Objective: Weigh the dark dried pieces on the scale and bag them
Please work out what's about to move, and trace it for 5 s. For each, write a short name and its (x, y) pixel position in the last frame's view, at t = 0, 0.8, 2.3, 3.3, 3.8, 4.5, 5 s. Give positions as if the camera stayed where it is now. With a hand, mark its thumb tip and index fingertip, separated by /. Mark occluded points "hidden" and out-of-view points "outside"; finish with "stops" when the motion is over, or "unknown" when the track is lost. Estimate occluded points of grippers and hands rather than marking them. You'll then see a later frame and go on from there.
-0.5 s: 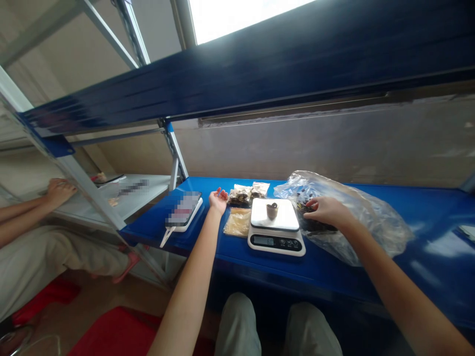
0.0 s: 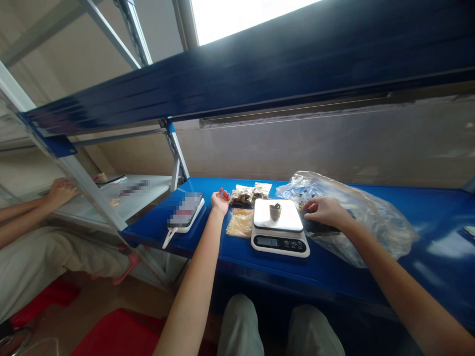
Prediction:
right hand: (306, 215)/(304, 212) (305, 202)/(304, 203) (298, 213)/(300, 213) (302, 204)/(303, 201) (303, 206)/(301, 203) (302, 205)/(301, 203) (286, 198)/(282, 194)

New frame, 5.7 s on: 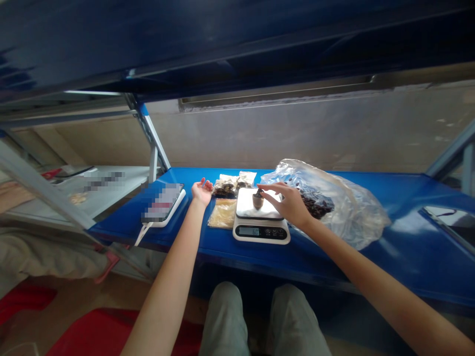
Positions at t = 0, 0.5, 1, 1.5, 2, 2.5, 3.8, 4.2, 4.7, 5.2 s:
right hand: (263, 193)/(256, 187) (260, 196)/(255, 193) (262, 193)/(260, 188) (264, 191)/(265, 180) (265, 190)/(268, 175) (264, 192)/(262, 177) (260, 200)/(257, 185) (264, 192)/(265, 179) (288, 194)/(289, 192) (288, 195)/(288, 191)

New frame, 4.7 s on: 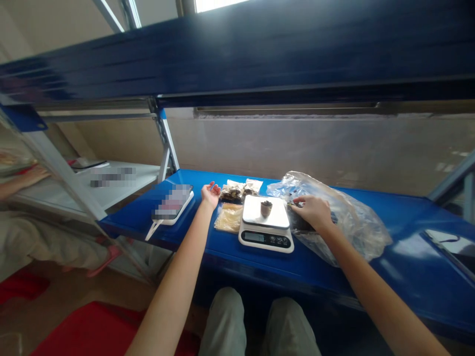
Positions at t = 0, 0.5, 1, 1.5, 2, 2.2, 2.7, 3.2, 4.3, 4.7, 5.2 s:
right hand: (293, 205)/(294, 202) (292, 206)/(292, 201) (287, 207)/(288, 202) (288, 204)/(287, 201) (288, 202)/(286, 195) (288, 208)/(284, 198) (292, 204)/(288, 194) (293, 198)/(290, 190) (291, 210)/(287, 200) (293, 204)/(290, 197) (290, 208)/(288, 203)

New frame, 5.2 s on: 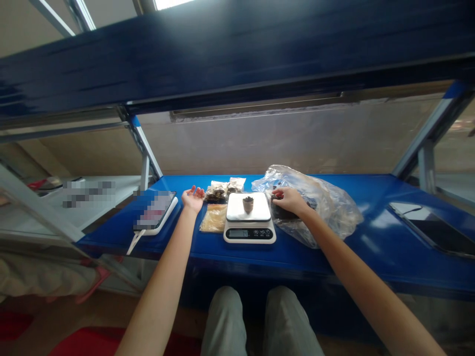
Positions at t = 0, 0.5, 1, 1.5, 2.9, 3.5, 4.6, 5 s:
right hand: (274, 201)/(271, 196) (272, 198)/(270, 194) (272, 201)/(271, 196) (281, 195)/(276, 192) (276, 201)/(273, 196) (277, 197)/(275, 196) (277, 195)/(273, 192) (276, 192)/(273, 190)

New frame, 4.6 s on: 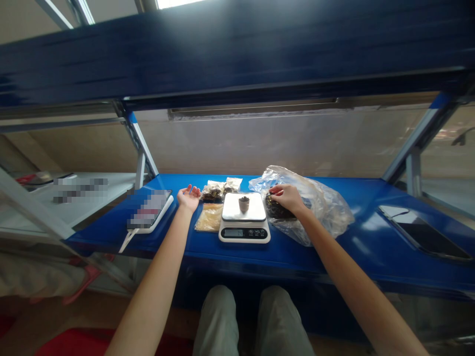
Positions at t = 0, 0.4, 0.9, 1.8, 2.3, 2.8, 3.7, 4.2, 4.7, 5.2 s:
dark dried piece: hidden hidden (270, 191) (244, 197) stops
right hand: (273, 196)/(269, 193) (272, 194)/(269, 192) (273, 192)/(268, 189) (244, 199)/(241, 197) (243, 203)/(242, 193) (247, 200)/(244, 186) (245, 205)/(240, 191) (246, 203)/(240, 190) stops

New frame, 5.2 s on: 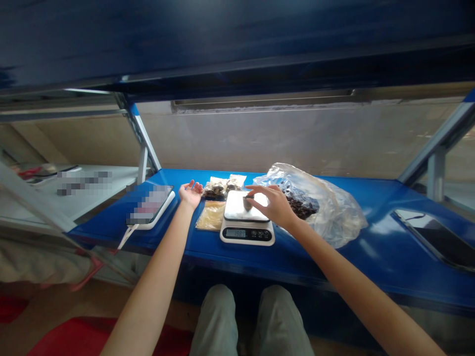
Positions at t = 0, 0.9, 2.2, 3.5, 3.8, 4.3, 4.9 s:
right hand: (249, 199)/(244, 188) (277, 197)/(276, 195) (277, 202)/(277, 198) (277, 194)/(277, 194) (276, 198)/(276, 196) (277, 202)/(274, 197) (274, 200)/(273, 195)

